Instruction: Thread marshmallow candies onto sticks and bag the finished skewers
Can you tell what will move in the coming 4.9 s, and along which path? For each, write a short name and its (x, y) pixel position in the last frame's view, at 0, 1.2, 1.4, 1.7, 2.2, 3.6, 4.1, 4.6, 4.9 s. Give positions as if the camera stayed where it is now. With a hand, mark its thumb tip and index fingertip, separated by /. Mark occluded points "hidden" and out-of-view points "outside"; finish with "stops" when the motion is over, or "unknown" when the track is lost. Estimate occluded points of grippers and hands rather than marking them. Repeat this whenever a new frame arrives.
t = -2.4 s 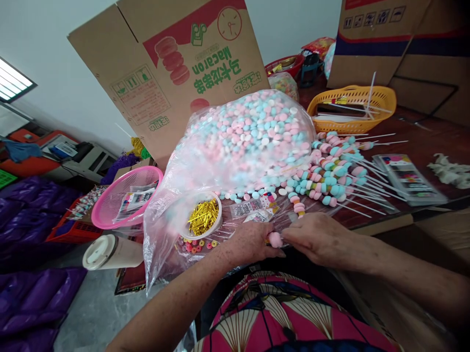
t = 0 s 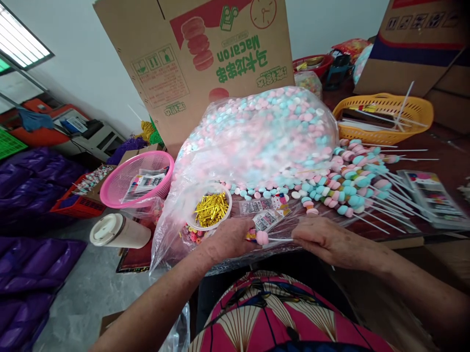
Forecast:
marshmallow skewer: (261, 238) (264, 233) (261, 234) (261, 236) (266, 243) (264, 242) (262, 245) (250, 242) (234, 249)
clear printed candy bag: (251, 235) (254, 233) (256, 231) (253, 236) (256, 242) (255, 246) (261, 245) (251, 242) (234, 249)
left hand: (261, 246)/(259, 233) (260, 242)/(262, 225) (256, 233)/(256, 224) (257, 258)/(255, 230) (269, 264)/(258, 246) (266, 273)/(263, 239) (276, 264)/(270, 250) (250, 251)/(254, 243) (236, 242)/(239, 251)
right hand: (296, 238)/(305, 251) (303, 236)/(308, 249) (297, 239)/(301, 253) (308, 234)/(304, 244) (314, 246)/(305, 250) (302, 235)/(305, 246) (279, 239)/(285, 249) (269, 233)/(274, 243) (248, 225)/(244, 223)

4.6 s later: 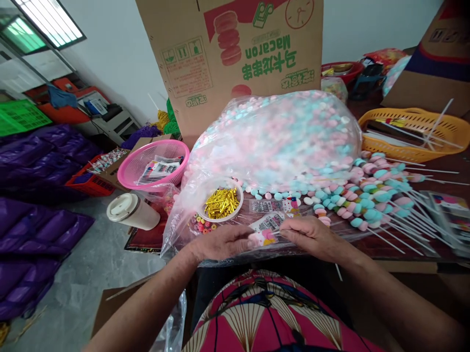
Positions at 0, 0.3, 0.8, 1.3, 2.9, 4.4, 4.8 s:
marshmallow skewer: (260, 238) (243, 242) (228, 256) (220, 273) hidden (233, 255) (242, 258)
clear printed candy bag: (261, 238) (243, 242) (227, 261) (218, 275) hidden (232, 260) (240, 263)
gold twist tie: hidden hidden hidden hidden (214, 203) (237, 234) (243, 242)
left hand: (261, 245)/(263, 239) (246, 235)/(247, 245) (236, 243)/(238, 250) (235, 262)/(232, 272) unknown
right hand: (281, 231)/(284, 242) (260, 221)/(256, 218) (236, 239)/(243, 252) (238, 253)/(237, 255) (216, 204)/(217, 209) (234, 238)/(245, 250) (239, 243)/(250, 255)

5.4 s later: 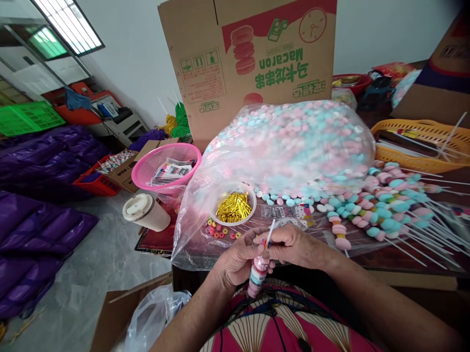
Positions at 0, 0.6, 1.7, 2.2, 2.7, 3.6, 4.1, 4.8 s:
marshmallow skewer: (259, 268) (261, 247) (263, 250) (371, 302) outside hidden hidden hidden
clear printed candy bag: (258, 273) (259, 254) (261, 256) (370, 301) outside hidden hidden hidden
gold twist tie: (264, 248) (264, 231) hidden hidden hidden hidden hidden hidden
clear printed candy bag: (291, 224) (291, 224) (291, 224) (291, 224) (282, 229) (284, 230) (300, 236) (300, 235)
left hand: (266, 248)/(269, 236) (265, 232)/(262, 227) (278, 231)/(274, 246) (300, 244)/(298, 248) (303, 209)/(295, 197) (301, 206)/(297, 202) (301, 243)/(299, 240) (303, 243)/(296, 249)
right hand: (261, 254)/(262, 259) (275, 229)/(273, 238) (273, 235)/(275, 239) (308, 249)/(302, 248) outside (312, 205)/(309, 210) (317, 238)/(316, 246) (317, 232)/(329, 251)

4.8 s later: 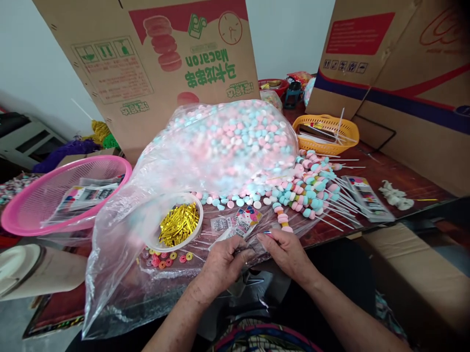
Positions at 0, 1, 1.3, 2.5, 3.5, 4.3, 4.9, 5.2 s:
marshmallow skewer: (283, 220) (282, 220) (266, 217) (270, 245) (236, 231) (233, 228) (218, 214) (217, 219)
clear printed candy bag: (250, 240) (243, 235) (238, 234) (245, 245) (215, 202) (216, 209) (204, 202) (201, 206)
left hand: (250, 251)/(246, 259) (231, 243)/(235, 249) (236, 251)/(238, 255) (230, 243)/(235, 240) (199, 210)/(216, 202) (202, 206)/(231, 199) (223, 208)/(230, 222) (193, 199)/(210, 194)
right hand: (259, 236)/(273, 252) (275, 206)/(271, 216) (257, 215)/(255, 207) (307, 247)/(294, 248) (250, 251)/(252, 263) (244, 252)/(251, 267) (245, 252)/(254, 273) (249, 256)/(250, 273)

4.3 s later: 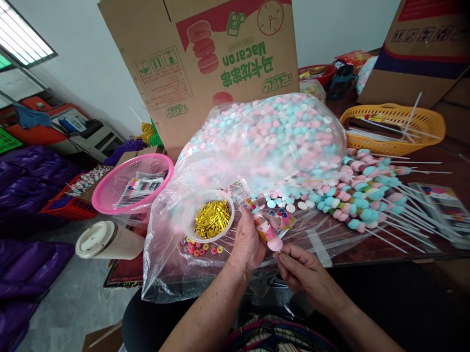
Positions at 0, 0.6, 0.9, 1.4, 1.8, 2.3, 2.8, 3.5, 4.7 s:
marshmallow skewer: (265, 228) (251, 212) (249, 217) (252, 225) (257, 214) (282, 249) (272, 249) (254, 266) (252, 267)
clear printed candy bag: (251, 207) (239, 199) (237, 204) (247, 219) (253, 211) (281, 249) (272, 251) (253, 272) (251, 274)
left hand: (239, 204)/(266, 199) (259, 207)/(265, 222) (232, 197)/(246, 192) (231, 195)/(247, 211) (296, 249)/(304, 259) (283, 257)/(279, 249) (272, 249)/(274, 265) (259, 239)/(264, 254) (255, 242)/(257, 260)
right hand: (279, 254)/(284, 271) (279, 255)/(287, 277) (283, 259)/(283, 276) (280, 257)/(289, 275) (286, 252)/(290, 270) (318, 251)/(338, 274) (287, 243)/(296, 259) (267, 244)/(265, 246) (258, 270)/(256, 272)

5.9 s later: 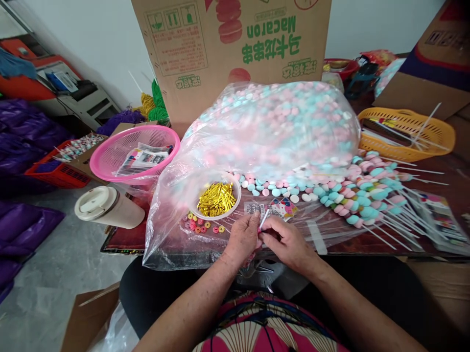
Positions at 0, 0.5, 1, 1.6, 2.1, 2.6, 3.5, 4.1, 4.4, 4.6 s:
marshmallow skewer: (257, 240) (259, 240) (258, 245) (260, 225) (256, 250) (245, 268) (192, 260) (220, 260) (238, 269) (243, 272)
clear printed candy bag: (256, 245) (257, 245) (257, 249) (260, 227) (254, 256) (244, 271) (192, 267) (220, 266) (238, 275) (241, 278)
gold twist tie: hidden hidden hidden hidden hidden hidden hidden (222, 234) (234, 239) (242, 246)
left hand: (262, 212)/(263, 227) (273, 236)/(271, 235) (267, 227)/(268, 226) (261, 219)/(262, 230) (275, 235)/(274, 240) (266, 252)/(264, 260) (195, 237)/(198, 242) (225, 235)/(224, 240) (244, 243)/(242, 248) (249, 250)/(250, 250)
right hand: (264, 234)/(264, 239) (273, 226)/(274, 234) (274, 221)/(276, 228) (264, 235)/(258, 239) (268, 226)/(269, 235) (266, 244)/(249, 240) (211, 197)/(213, 193) (228, 235)/(234, 245) (240, 245)/(251, 256) (246, 251)/(256, 261)

